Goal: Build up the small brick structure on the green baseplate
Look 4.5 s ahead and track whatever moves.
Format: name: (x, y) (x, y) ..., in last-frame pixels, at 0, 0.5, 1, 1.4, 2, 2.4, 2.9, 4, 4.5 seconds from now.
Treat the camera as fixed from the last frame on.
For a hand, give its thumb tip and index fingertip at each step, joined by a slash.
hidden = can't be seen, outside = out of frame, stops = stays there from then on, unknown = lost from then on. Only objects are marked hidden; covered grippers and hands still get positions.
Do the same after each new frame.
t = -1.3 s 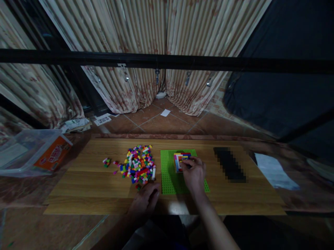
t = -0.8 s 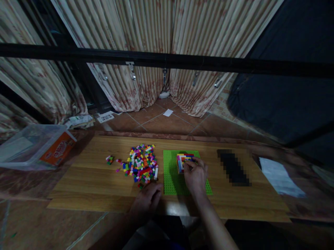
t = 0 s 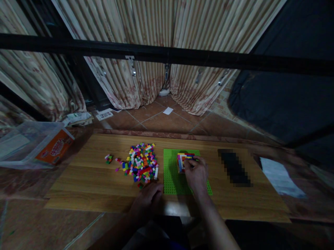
long white brick: (157, 172) (157, 172) (157, 172) (157, 172) (157, 172) (157, 172) (157, 176) (156, 175) (159, 181)
left hand: (160, 192)/(164, 192) (160, 193)/(164, 192) (160, 192)/(164, 192) (160, 193)/(164, 189) (160, 199)/(164, 199) (158, 203)/(165, 205) (158, 201)/(164, 203) (158, 200)/(163, 203) (156, 190)/(156, 182)
right hand: (187, 161)/(185, 163) (186, 162)/(185, 163) (187, 162)/(184, 164) (186, 163)/(184, 163) (182, 168)/(178, 165) (158, 182)/(152, 171) (160, 180)/(153, 171) (157, 176)/(153, 176) (159, 178)/(159, 175)

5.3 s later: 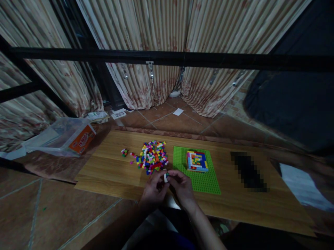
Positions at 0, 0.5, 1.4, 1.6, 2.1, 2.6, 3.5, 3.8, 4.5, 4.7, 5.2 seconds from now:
small dark green brick: hidden (165, 176) (166, 177) (166, 177) (167, 177) (167, 178) (168, 178) (168, 178) (169, 178) (170, 178) (201, 162)
right hand: (167, 178)/(168, 174) (167, 179)/(167, 173) (199, 164)/(197, 162) (200, 161)/(197, 160) (196, 160)/(193, 161) (197, 159)/(195, 158) (198, 161)/(195, 160) (175, 179)/(171, 173) (172, 181)/(167, 180) (173, 180)/(168, 180) (203, 163)/(200, 162)

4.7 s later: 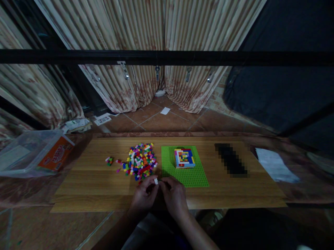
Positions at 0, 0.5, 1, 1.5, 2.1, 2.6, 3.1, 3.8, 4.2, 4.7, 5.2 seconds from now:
small dark green brick: (159, 181) (187, 159) hidden hidden hidden hidden hidden hidden hidden hidden hidden
lime green brick stack: hidden hidden hidden hidden hidden hidden hidden hidden (125, 168) (130, 164) (157, 178)
left hand: (157, 186)/(158, 177) (158, 186)/(158, 178) (158, 185)/(158, 177) (158, 186)/(159, 178) (158, 185)/(159, 178) (157, 185)/(158, 177) (157, 186)/(155, 174) (124, 177)/(123, 169) (127, 172)/(128, 164) (130, 168)/(130, 161) (154, 182)/(157, 180)
right hand: (162, 182)/(158, 183) (189, 160)/(187, 159) (186, 158)/(183, 158) (186, 158)/(184, 160) (187, 157)/(184, 159) (185, 161)/(182, 162) (163, 188)/(159, 188) (159, 193)/(156, 192) (159, 194)/(156, 191) (160, 192)/(156, 191) (162, 186)/(159, 177)

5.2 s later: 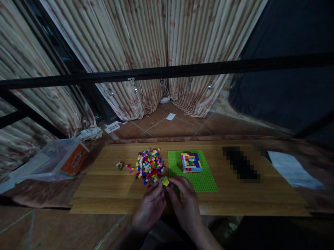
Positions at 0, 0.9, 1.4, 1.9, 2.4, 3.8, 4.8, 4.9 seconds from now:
lime green brick stack: (165, 181) (182, 208) (199, 218) (196, 196) (170, 183) (169, 182) (168, 180) (167, 180)
small yellow brick: (167, 183) (184, 211) (201, 221) (213, 192) (196, 161) (190, 162) stops
left hand: (162, 185)/(165, 184) (183, 212)/(181, 202) (204, 223)/(205, 216) (196, 192)/(196, 193) (171, 187)/(173, 181) (170, 185)/(172, 180) (169, 184)/(171, 178) (169, 184)/(170, 177)
right hand: (170, 189)/(167, 180) (186, 215)/(180, 208) (202, 224)/(195, 219) (217, 196)/(210, 190) (199, 162)/(195, 161) (193, 158)/(197, 158) stops

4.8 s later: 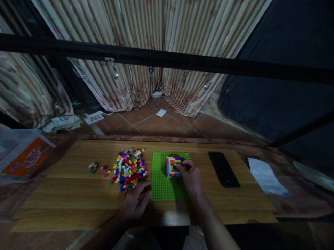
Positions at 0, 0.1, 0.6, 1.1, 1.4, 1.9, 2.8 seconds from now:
lime green brick stack: (149, 188) (148, 188) (149, 192) (151, 190) (153, 193) stops
small blue brick: hidden hidden (149, 195) (153, 194) (167, 187) (176, 169) (172, 167)
left hand: (149, 193)/(152, 185) (149, 193)/(151, 184) (146, 187)/(152, 186) (151, 191)/(156, 186) (152, 192)/(157, 189) stops
right hand: (179, 164)/(181, 165) (178, 164)/(181, 165) (167, 193)/(164, 188) (157, 197)/(152, 197) (168, 190)/(165, 188) (180, 170)/(175, 168) (176, 168)/(172, 169)

